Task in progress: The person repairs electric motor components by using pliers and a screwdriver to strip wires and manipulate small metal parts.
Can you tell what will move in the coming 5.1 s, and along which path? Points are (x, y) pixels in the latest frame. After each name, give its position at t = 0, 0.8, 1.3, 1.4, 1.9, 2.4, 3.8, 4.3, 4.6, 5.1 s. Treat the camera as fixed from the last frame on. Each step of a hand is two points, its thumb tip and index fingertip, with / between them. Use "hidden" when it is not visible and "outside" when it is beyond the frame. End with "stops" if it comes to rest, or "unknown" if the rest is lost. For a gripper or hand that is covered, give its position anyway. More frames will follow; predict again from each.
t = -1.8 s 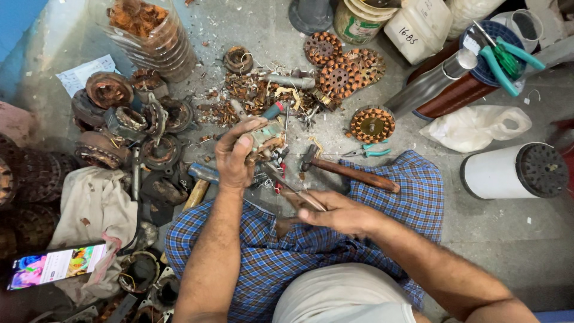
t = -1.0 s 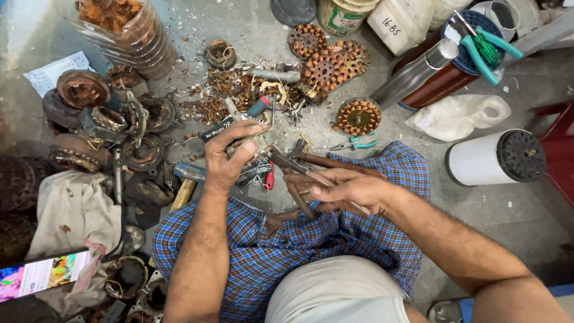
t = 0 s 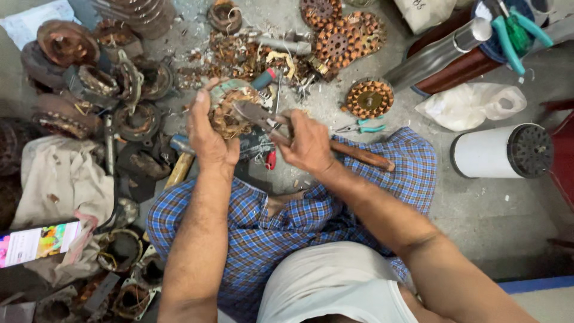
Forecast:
small motor stator with tan windings: (233, 108) (212, 96) (213, 100) (214, 99) (214, 100) (218, 103) (228, 108) (238, 111) (242, 110) (245, 110)
large rusty pliers: (267, 122) (284, 167) stops
teal-handled needle-nose pliers: (361, 127) (361, 127) (349, 128) (347, 127) (340, 124) (271, 150) (270, 135) (273, 151) (270, 159) (281, 150)
left hand: (202, 96)/(216, 84) (170, 88)/(206, 73) (174, 85)/(216, 76) (176, 84)/(217, 76) (186, 84)/(208, 75) (193, 87)/(204, 77) (212, 96)/(207, 85) (226, 100)/(220, 85) (227, 99)/(226, 84) (237, 98)/(230, 84)
right hand: (270, 131)/(286, 119) (312, 162)/(314, 152) (366, 134)/(368, 132) (363, 136)/(360, 132) (337, 132)/(345, 123) (290, 158)/(277, 156) (280, 140)/(275, 124) (283, 162)/(277, 170) (287, 164)/(277, 175) (291, 163)/(287, 168)

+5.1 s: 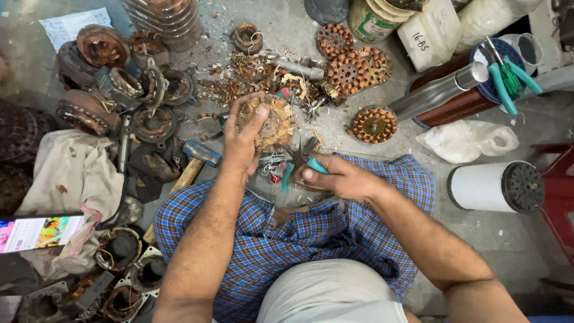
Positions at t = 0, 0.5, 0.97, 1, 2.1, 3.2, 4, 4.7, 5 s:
small motor stator with tan windings: (268, 122) (273, 126) (290, 137) (291, 137) (247, 107) (251, 109) (258, 116) (251, 109) (248, 111)
large rusty pliers: (302, 180) (302, 180) (302, 180) (302, 180) (302, 180) (303, 156) (315, 140) (303, 178) (306, 181)
teal-handled needle-nose pliers: (299, 163) (309, 167) (313, 182) (313, 183) (342, 144) (342, 144) (342, 144) (342, 144) (337, 141)
left hand: (263, 110)/(257, 96) (273, 116)/(268, 101) (282, 130)/(282, 107) (282, 132)/(283, 108) (240, 94)/(228, 83) (258, 105)/(242, 85) (237, 98)/(250, 93) (237, 104)/(245, 97) (235, 99)/(247, 96)
right hand: (306, 177)/(300, 181) (308, 174)/(312, 170) (304, 206)/(311, 212) (305, 207)/(310, 212) (319, 170)/(324, 155) (302, 173)/(300, 170) (315, 163)/(302, 172) (305, 192)/(306, 179) (336, 148)/(343, 141)

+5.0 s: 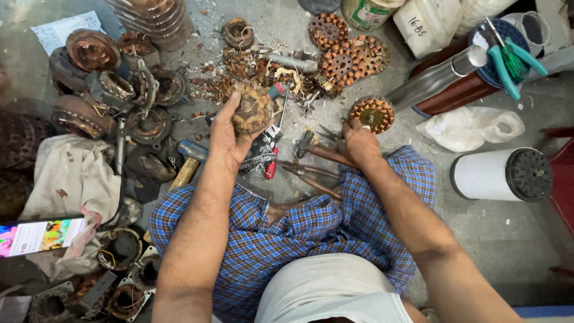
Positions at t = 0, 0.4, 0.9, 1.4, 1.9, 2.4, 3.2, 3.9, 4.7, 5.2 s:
small motor stator with tan windings: (250, 109) (247, 113) (252, 110) (258, 108) (258, 113) (269, 120) (260, 114) (252, 107) (264, 107) (262, 113)
large rusty pliers: (306, 174) (306, 174) (306, 174) (306, 174) (306, 174) (306, 174) (306, 174) (305, 170) (305, 144) (299, 145)
teal-handled needle-nose pliers: (339, 137) (334, 131) (301, 147) (301, 141) (300, 149) (307, 159) (307, 156) (314, 115) stops
left hand: (237, 98)/(249, 94) (234, 95)/(243, 94) (244, 97)/(228, 94) (247, 96)/(225, 100) (252, 99)/(236, 94) (262, 108)/(248, 99) (257, 103)/(241, 95) (245, 95)/(229, 91) (271, 106)/(253, 90) (242, 95)/(252, 93)
right hand: (338, 144)/(345, 137) (328, 142)/(339, 140) (299, 158)/(305, 164) (294, 152)/(301, 159) (290, 159)/(297, 168) (298, 161)/(305, 171) (305, 159)/(311, 168) (311, 182)/(313, 172) (304, 163)/(305, 161) (298, 164)/(300, 167)

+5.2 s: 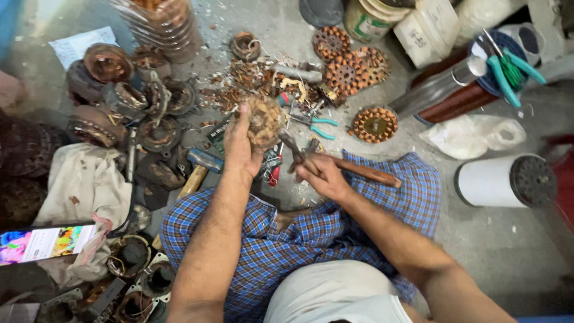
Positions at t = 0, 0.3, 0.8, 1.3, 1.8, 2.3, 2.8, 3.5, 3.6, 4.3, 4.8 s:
small motor stator with tan windings: (261, 120) (249, 113) (253, 116) (254, 119) (251, 117) (250, 115) (249, 115) (257, 119) (259, 119) (245, 116) (244, 111)
large rusty pliers: (298, 153) (307, 175) (294, 180) stops
teal-handled needle-nose pliers: (314, 124) (314, 124) (311, 123) (311, 128) (302, 154) (298, 152) (294, 149) (288, 161) (289, 161) (320, 134) (320, 134)
left hand: (242, 103)/(251, 101) (231, 99)/(245, 95) (231, 100)/(244, 100) (243, 106)/(249, 104) (241, 101)/(232, 104) (243, 102)/(225, 102) (246, 103)/(231, 98) (246, 107)/(238, 101) (246, 107)/(241, 99) (236, 101)/(225, 98) (243, 100)/(225, 93)
right hand: (297, 170)/(299, 173) (310, 194)/(306, 191) (315, 145)/(322, 136) (312, 145)/(324, 146) (310, 165)/(300, 159) (301, 166)/(297, 158) (293, 160)/(296, 159) (299, 154)/(296, 170) (299, 156)/(297, 172) (318, 180)/(313, 170) (305, 194)/(311, 188)

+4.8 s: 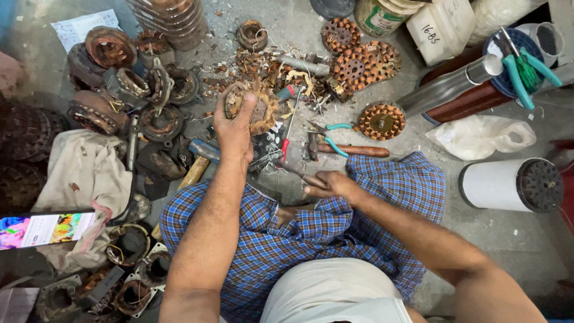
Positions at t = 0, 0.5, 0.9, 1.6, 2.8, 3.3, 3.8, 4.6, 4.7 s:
small motor stator with tan windings: (251, 107) (264, 109) (262, 106) (256, 104) (255, 108) (253, 107) (256, 110) (243, 105) (243, 107)
large rusty pliers: (303, 177) (314, 156) (313, 150) (318, 177) (303, 183) stops
teal-handled needle-nose pliers: (326, 134) (326, 134) (326, 134) (326, 134) (303, 144) (295, 143) (292, 149) (323, 149) (333, 136)
left hand: (251, 96)/(233, 88) (273, 103)/(257, 86) (267, 99)/(255, 85) (242, 94)/(244, 90) (246, 94)/(236, 94) (248, 95)/(234, 93) (246, 94)/(237, 99) (233, 92)/(229, 93) (230, 91)/(226, 93)
right hand: (309, 193)/(316, 186) (308, 176)/(302, 163) (308, 167)/(315, 166) (319, 190)/(317, 178) (308, 149)/(310, 146) (296, 148)/(300, 148) (290, 151)/(290, 148) (323, 157)/(326, 149) (329, 151)/(339, 139)

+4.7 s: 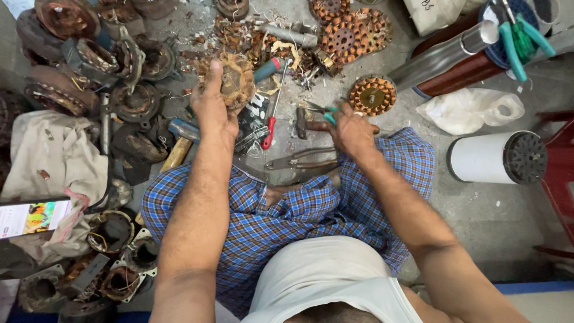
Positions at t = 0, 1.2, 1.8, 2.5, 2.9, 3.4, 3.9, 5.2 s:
small motor stator with tan windings: (229, 82) (242, 78) (243, 85) (253, 81) (245, 80) (241, 80) (243, 78) (238, 81)
large rusty pliers: (298, 161) (289, 129) (302, 87) (298, 154) stops
teal-handled needle-nose pliers: (326, 111) (337, 109) (337, 109) (337, 109) (329, 108) (320, 115) (304, 117) (286, 129)
left hand: (214, 63)/(209, 66) (249, 68)/(230, 56) (222, 67)/(239, 66) (238, 72)/(242, 70) (230, 72)/(240, 67) (226, 64)/(225, 71) (232, 64)/(212, 77) (220, 61)/(226, 64)
right hand: (321, 127)/(330, 115) (287, 147)/(285, 137) (298, 126)/(295, 132) (303, 168)/(302, 158) (318, 129)/(324, 122) (320, 118)/(321, 106) (299, 119)/(296, 107) (275, 135)/(273, 137)

